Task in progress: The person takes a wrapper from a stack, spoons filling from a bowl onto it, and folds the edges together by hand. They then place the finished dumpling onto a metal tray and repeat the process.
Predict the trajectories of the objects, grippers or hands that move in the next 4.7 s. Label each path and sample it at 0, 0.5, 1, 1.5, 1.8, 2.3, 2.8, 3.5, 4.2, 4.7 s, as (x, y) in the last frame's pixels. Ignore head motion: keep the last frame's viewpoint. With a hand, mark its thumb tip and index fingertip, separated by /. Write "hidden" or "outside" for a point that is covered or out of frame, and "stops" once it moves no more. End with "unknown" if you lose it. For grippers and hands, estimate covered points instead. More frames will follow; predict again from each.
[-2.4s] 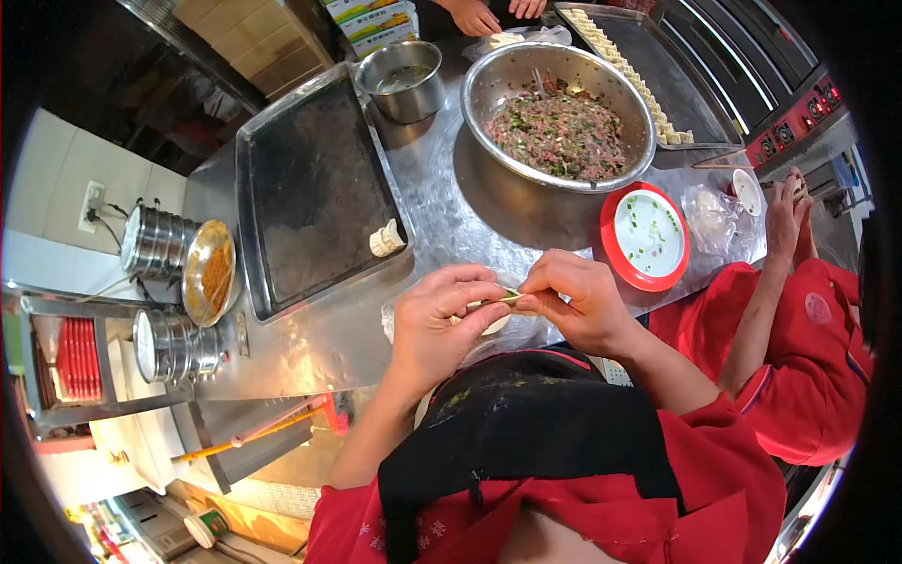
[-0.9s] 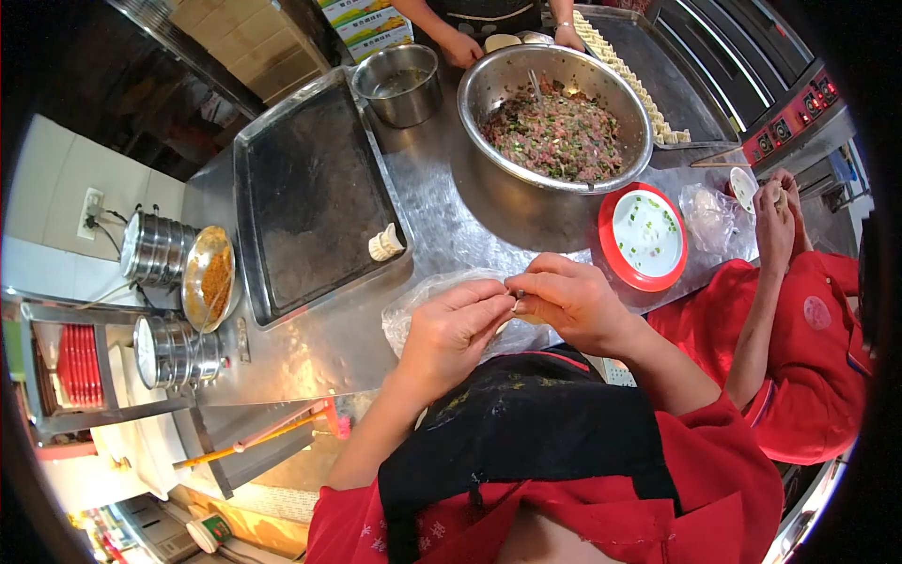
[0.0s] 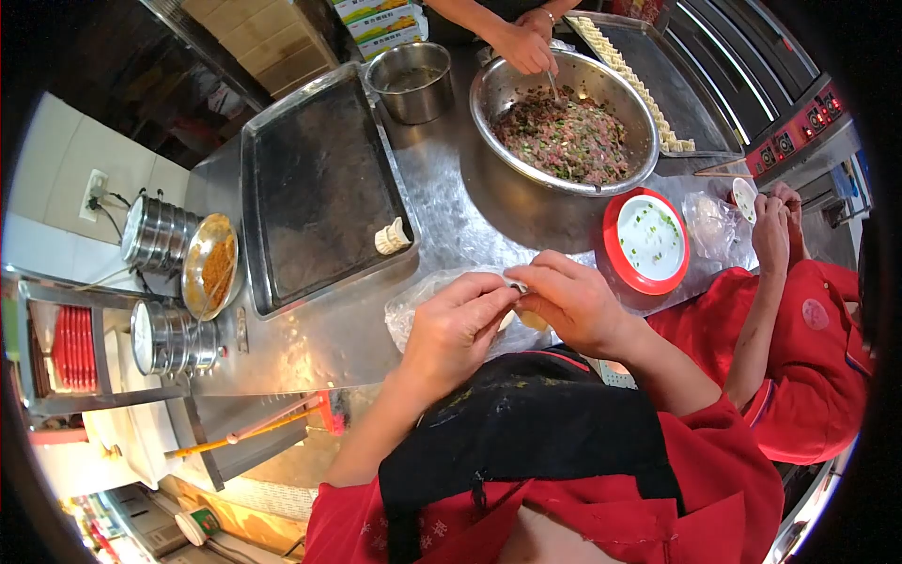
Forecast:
pleated dumpling: (510, 296) (495, 312) (488, 295) (457, 297) (449, 311) (353, 240) (375, 244) stops
round dumpling wrapper: hidden hidden hidden hidden hidden (484, 304) (484, 304) (482, 300) (498, 286) (524, 268)
metal spoon: (596, 185) (596, 185) (596, 185) (596, 185) (596, 185) (596, 185) (596, 185) (596, 185) (596, 185) (576, 163)
left hand: (509, 308)/(515, 291) (494, 297)/(510, 271) (507, 326)/(505, 263) (473, 309)/(466, 267) (471, 317)/(473, 282) (362, 234)/(357, 227) (366, 235)/(368, 236) (364, 242)/(355, 223) (451, 225)/(507, 238) (521, 254)/(526, 252)
right hand: (523, 301)/(523, 283) (512, 300)/(514, 287) (505, 312)/(499, 293) (482, 309)/(482, 288) (472, 317)/(471, 304) (493, 315)/(497, 298) (516, 317)/(520, 308) (486, 327)/(489, 322) (514, 261)/(511, 268) (583, 181)/(591, 178)

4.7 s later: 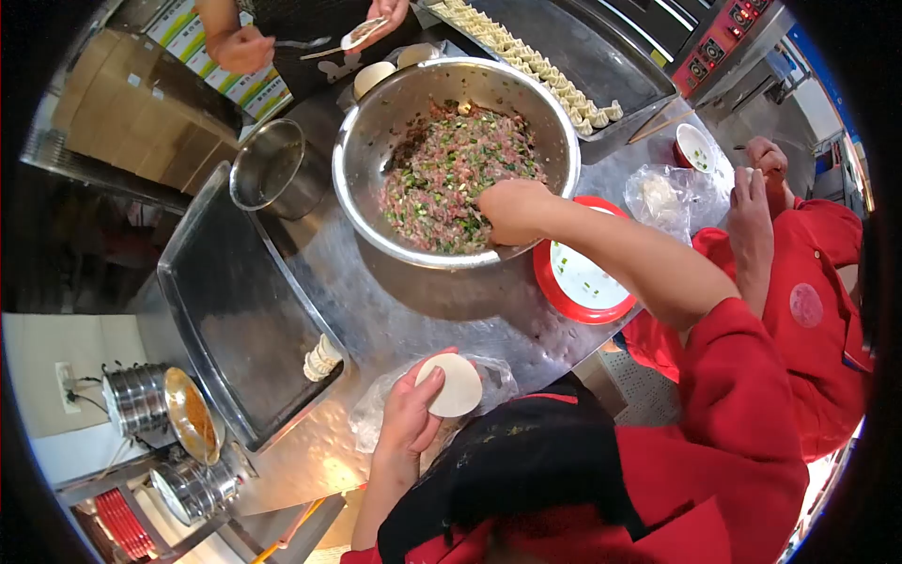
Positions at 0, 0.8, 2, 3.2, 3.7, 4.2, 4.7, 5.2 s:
round dumpling wrapper: (450, 385) (434, 335) (465, 293) (472, 341) (461, 332) (454, 287) (441, 287) (454, 305)
metal spoon: (479, 214) (446, 233) (477, 299) (494, 356) (486, 346) (484, 258) (482, 274) (492, 308)
left hand: (442, 370)/(451, 352) (406, 320)/(431, 309) (425, 279)/(457, 263) (434, 323)/(474, 309) (415, 320)/(455, 298) (409, 277)/(440, 255) (391, 277)/(425, 255) (406, 295)/(446, 274)
right hand: (493, 234)/(504, 222) (469, 237)/(469, 234) (518, 322)/(503, 304) (535, 383)/(523, 374) (536, 372)/(522, 363) (540, 281)/(523, 264) (515, 284)/(502, 269) (541, 338)/(531, 326)

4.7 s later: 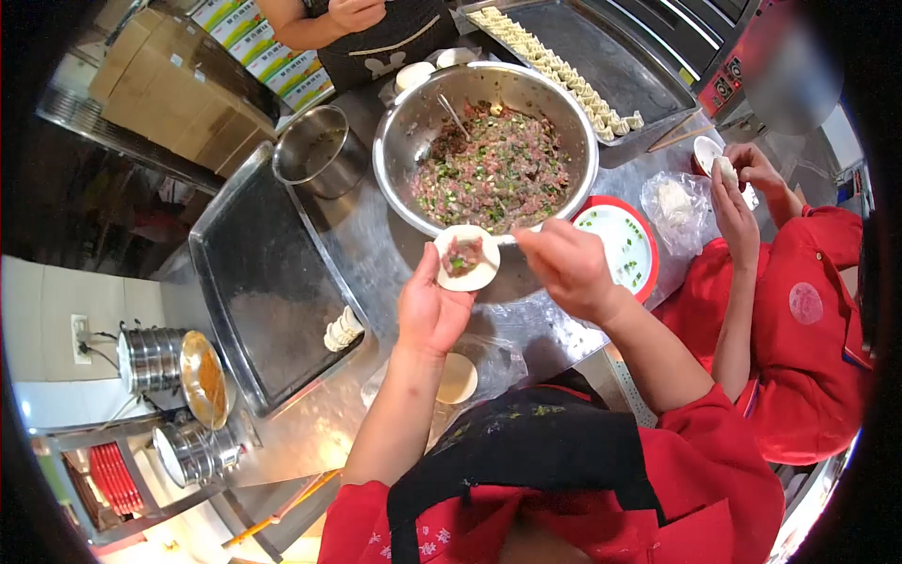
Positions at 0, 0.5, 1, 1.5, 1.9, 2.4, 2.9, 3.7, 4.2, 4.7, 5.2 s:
round dumpling wrapper: (465, 258) (476, 272) (478, 298) (472, 308) (489, 310) (471, 344) (447, 356) (401, 349) (427, 396) (431, 420) (456, 406)
metal spoon: (502, 238) (509, 263) (504, 309) (624, 274) (597, 280) (478, 325) (500, 228) stops
left hand: (421, 245)/(453, 229) (433, 260)/(470, 244) (437, 285)/(475, 267) (436, 297)/(469, 281) (451, 294)/(485, 281) (417, 315)/(468, 307) (392, 328)/(452, 328) (370, 349)/(399, 321) (388, 364)/(412, 342) (440, 432)/(426, 402) (470, 418)/(465, 399)
right hand: (531, 253)/(520, 237) (552, 305)/(543, 289) (541, 328)/(534, 317) (639, 299)/(636, 289) (625, 311)/(622, 299) (523, 343)/(513, 332) (531, 233)/(524, 227) (428, 389)/(435, 379) (450, 405)/(453, 397) (475, 419)/(479, 398) (482, 407)/(483, 388)

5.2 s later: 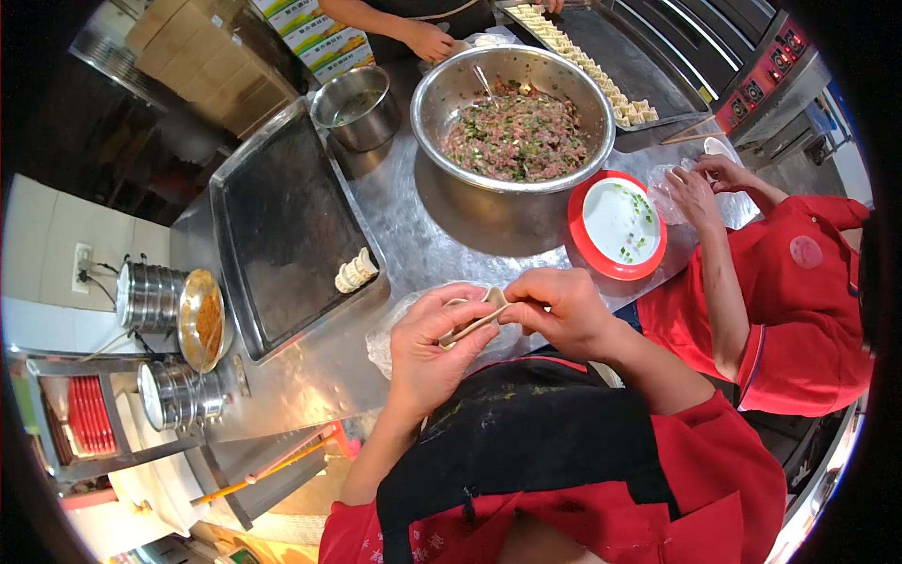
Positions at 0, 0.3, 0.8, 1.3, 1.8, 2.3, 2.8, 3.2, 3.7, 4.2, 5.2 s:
round dumpling wrapper: (476, 316) (480, 311) (473, 301) (477, 312) (479, 320) (482, 322) (481, 322) (489, 320) (496, 325) (488, 329) (452, 332)
left hand: (489, 332)/(487, 305) (494, 332)/(498, 308) (488, 321)/(478, 294) (492, 322)/(496, 299) (491, 324)/(494, 306) (494, 327)/(497, 309) (493, 326)/(495, 310) (491, 325)/(490, 312) (494, 333)/(492, 319) (487, 338)/(487, 324) (457, 324)/(466, 295)
right hand: (503, 319)/(504, 300) (509, 310)/(498, 292) (504, 301)/(511, 297) (503, 310)/(508, 294) (498, 315)/(503, 299) (503, 317)/(506, 303) (503, 316)/(503, 302) (505, 324)/(506, 308) (509, 328)/(508, 312) (500, 332)/(496, 316) (480, 321)/(484, 316)

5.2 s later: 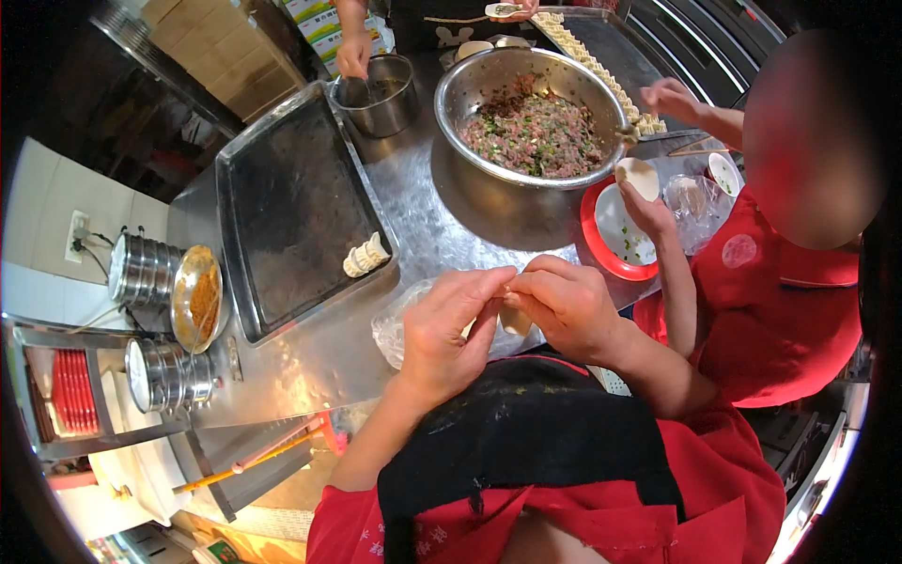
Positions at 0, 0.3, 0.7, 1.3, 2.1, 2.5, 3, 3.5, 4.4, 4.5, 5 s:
round dumpling wrapper: (490, 306) (466, 315) (484, 299) (433, 307) (333, 261) (344, 267) stops
round dumpling wrapper: hidden hidden hidden hidden (465, 311) (465, 311) (467, 307) (466, 303) (482, 284) (494, 267) (504, 254)
left hand: (490, 301)/(505, 269) (485, 313)/(503, 266) (498, 339)/(493, 267) (459, 316)/(444, 265) (333, 259)/(330, 252) (340, 266)/(343, 259) (336, 265)/(321, 247) (458, 330)/(450, 327) (438, 316)/(428, 303) (445, 298)/(443, 296) (447, 236)/(503, 244)
right hand: (513, 299)/(517, 294) (515, 302)/(510, 296) (505, 307)/(505, 299) (460, 316)/(458, 298) (483, 337)/(487, 326) (493, 333)/(494, 324) (474, 335)/(477, 329) (481, 317)/(483, 321) (497, 287)/(489, 280) (508, 266)/(498, 255) (509, 274)/(496, 264)

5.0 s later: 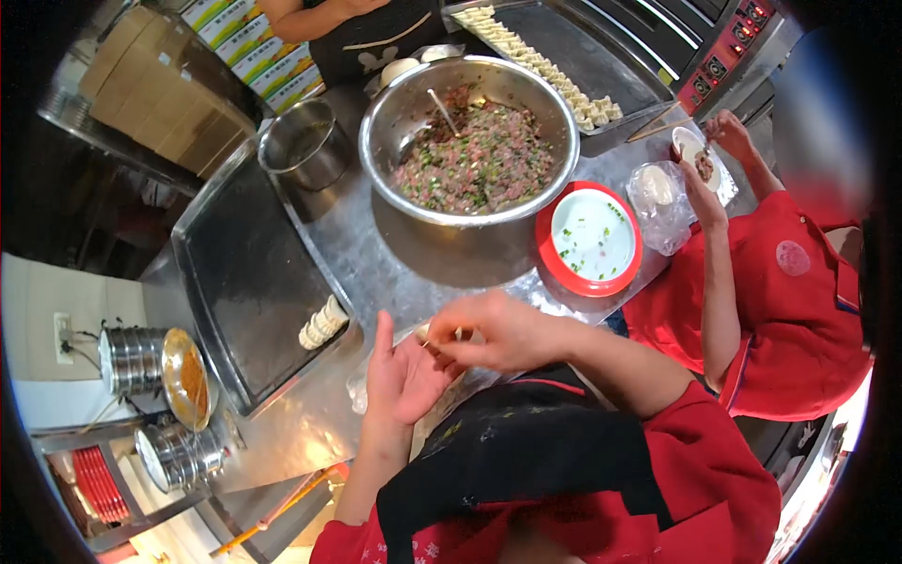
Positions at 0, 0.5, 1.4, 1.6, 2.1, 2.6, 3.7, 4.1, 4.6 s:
round dumpling wrapper: (440, 338) (444, 320) (449, 280) (449, 277) (455, 255) (454, 300) (502, 294) (486, 299) (491, 337)
metal spoon: (479, 206) (487, 197) (488, 199) (495, 194) (473, 238) (465, 297) (593, 267) (535, 302) (517, 303)
left hand: (387, 313)/(447, 308) (427, 302)/(444, 296) (432, 270)/(449, 264) (428, 266)/(450, 259) (412, 241)/(460, 224) (412, 284)/(460, 273) (467, 277)/(505, 269) (450, 284)/(488, 268) (442, 302)/(498, 302)
right hand: (451, 352)/(438, 342) (504, 189)/(508, 192) (512, 194)/(514, 198) (512, 181)/(514, 186) (515, 244)/(499, 230) (510, 330)/(493, 316) (611, 288)/(614, 290) (578, 325)/(570, 315) (569, 324)/(559, 313)

